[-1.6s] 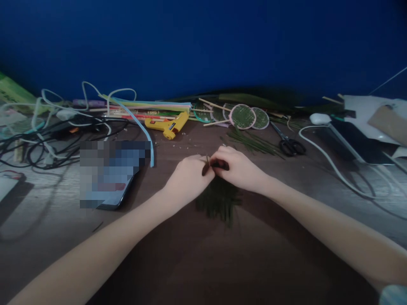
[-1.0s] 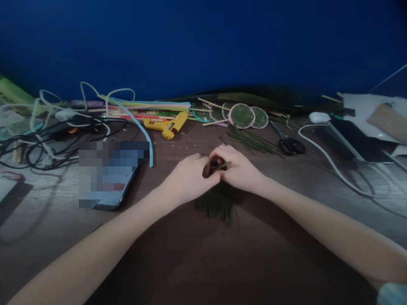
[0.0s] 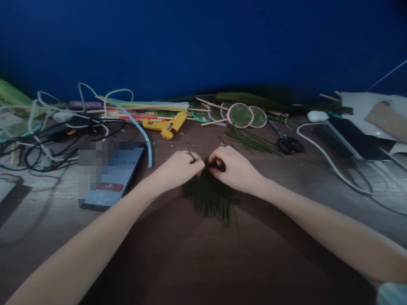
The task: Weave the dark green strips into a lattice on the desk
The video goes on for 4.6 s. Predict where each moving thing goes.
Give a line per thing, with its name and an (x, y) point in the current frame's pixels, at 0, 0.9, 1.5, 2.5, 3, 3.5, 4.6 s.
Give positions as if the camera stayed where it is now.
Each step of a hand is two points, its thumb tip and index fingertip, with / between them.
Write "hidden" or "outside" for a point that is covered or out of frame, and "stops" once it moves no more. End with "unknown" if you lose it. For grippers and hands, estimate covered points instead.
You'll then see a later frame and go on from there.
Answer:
left hand: (200, 164)/(198, 176) (200, 164)/(198, 177) (200, 164)/(198, 176) (198, 173)/(207, 173) (205, 170)/(206, 172) (201, 170)/(204, 167) (204, 172)/(207, 172)
right hand: (213, 169)/(212, 166) (210, 171)/(210, 167) (211, 169)/(212, 168) (213, 163)/(215, 162) (218, 169)/(217, 169) (219, 172)/(215, 174) (214, 157)/(221, 163)

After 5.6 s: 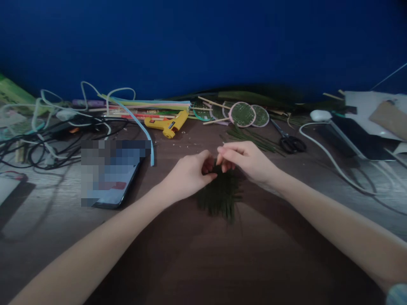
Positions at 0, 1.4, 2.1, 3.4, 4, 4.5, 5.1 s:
left hand: (213, 174)/(213, 169) (209, 162)/(209, 175) (209, 162)/(210, 175) (211, 174)/(215, 173) (209, 169)/(211, 164) (203, 169)/(210, 167) (203, 168)/(213, 166)
right hand: (217, 152)/(221, 167) (219, 164)/(221, 166) (217, 164)/(220, 168) (220, 166)/(222, 164) (223, 171)/(223, 172) stops

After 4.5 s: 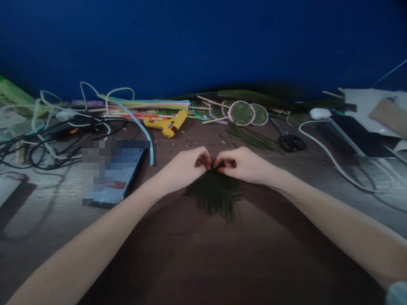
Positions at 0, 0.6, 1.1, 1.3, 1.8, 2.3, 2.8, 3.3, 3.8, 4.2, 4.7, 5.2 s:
left hand: (202, 168)/(209, 166) (202, 167)/(212, 165) (206, 169)/(215, 167) (221, 175)/(216, 167) (213, 163)/(211, 172) (212, 162)/(211, 173) (212, 163)/(210, 173) (214, 162)/(209, 173) (208, 171)/(217, 173) (210, 172)/(215, 175) (208, 172)/(214, 166) (209, 174)/(215, 169)
right hand: (222, 170)/(216, 170) (223, 170)/(222, 166) (223, 164)/(224, 159) (219, 155)/(219, 157) (224, 158)/(220, 157) (223, 159)/(221, 159) (219, 162)/(223, 161) (221, 170)/(223, 169) (220, 172)/(221, 172) (220, 165)/(221, 165) (220, 169)/(223, 163) (227, 170)/(239, 169)

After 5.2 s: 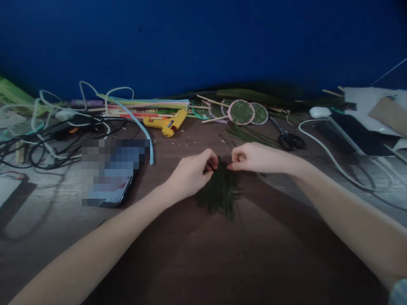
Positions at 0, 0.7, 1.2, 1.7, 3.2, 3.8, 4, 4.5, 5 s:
left hand: (209, 173)/(215, 168) (213, 171)/(214, 168) (215, 168)/(221, 167) (223, 172)/(220, 169) (217, 167)/(217, 172) (217, 167)/(219, 171) (218, 167)/(219, 172) (214, 171)/(221, 170) (214, 170)/(225, 168)
right hand: (227, 169)/(239, 168) (229, 169)/(241, 170) (228, 168)/(240, 170) (224, 157)/(235, 165) (224, 171)/(225, 162) (230, 164)/(227, 163) (231, 165)/(227, 164) (230, 169)/(227, 160) (229, 163)/(229, 161)

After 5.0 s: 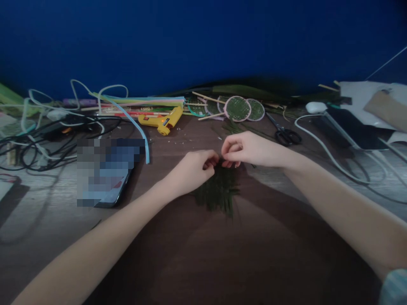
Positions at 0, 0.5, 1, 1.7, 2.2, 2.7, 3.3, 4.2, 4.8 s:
left hand: (210, 168)/(221, 166) (215, 174)/(218, 160) (215, 175)/(215, 164) (214, 175)/(214, 165) (214, 174)/(213, 163) (208, 166)/(211, 164) (210, 167)/(211, 165) (210, 167)/(221, 164) (216, 168)/(221, 164)
right hand: (225, 161)/(224, 158) (227, 166)/(228, 165) (225, 167)/(229, 166) (227, 168)/(229, 166) (223, 167)/(229, 164) (224, 167)/(230, 164) (224, 167)/(230, 164) (228, 165)/(231, 163) (229, 160)/(226, 154)

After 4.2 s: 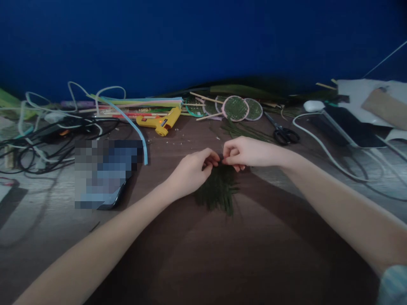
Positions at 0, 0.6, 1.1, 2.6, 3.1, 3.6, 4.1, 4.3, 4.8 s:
left hand: (208, 167)/(219, 164) (214, 168)/(219, 164) (218, 163)/(219, 168) (217, 163)/(214, 170) (216, 163)/(216, 169) (217, 162)/(215, 170) (221, 164)/(220, 168) (215, 167)/(221, 166) (211, 169)/(221, 162)
right hand: (226, 165)/(229, 163) (227, 160)/(224, 154) (225, 154)/(222, 154) (227, 175)/(226, 161) (227, 166)/(226, 158) (227, 170)/(226, 161) (228, 167)/(227, 165) (228, 167)/(226, 157) (233, 161)/(230, 161)

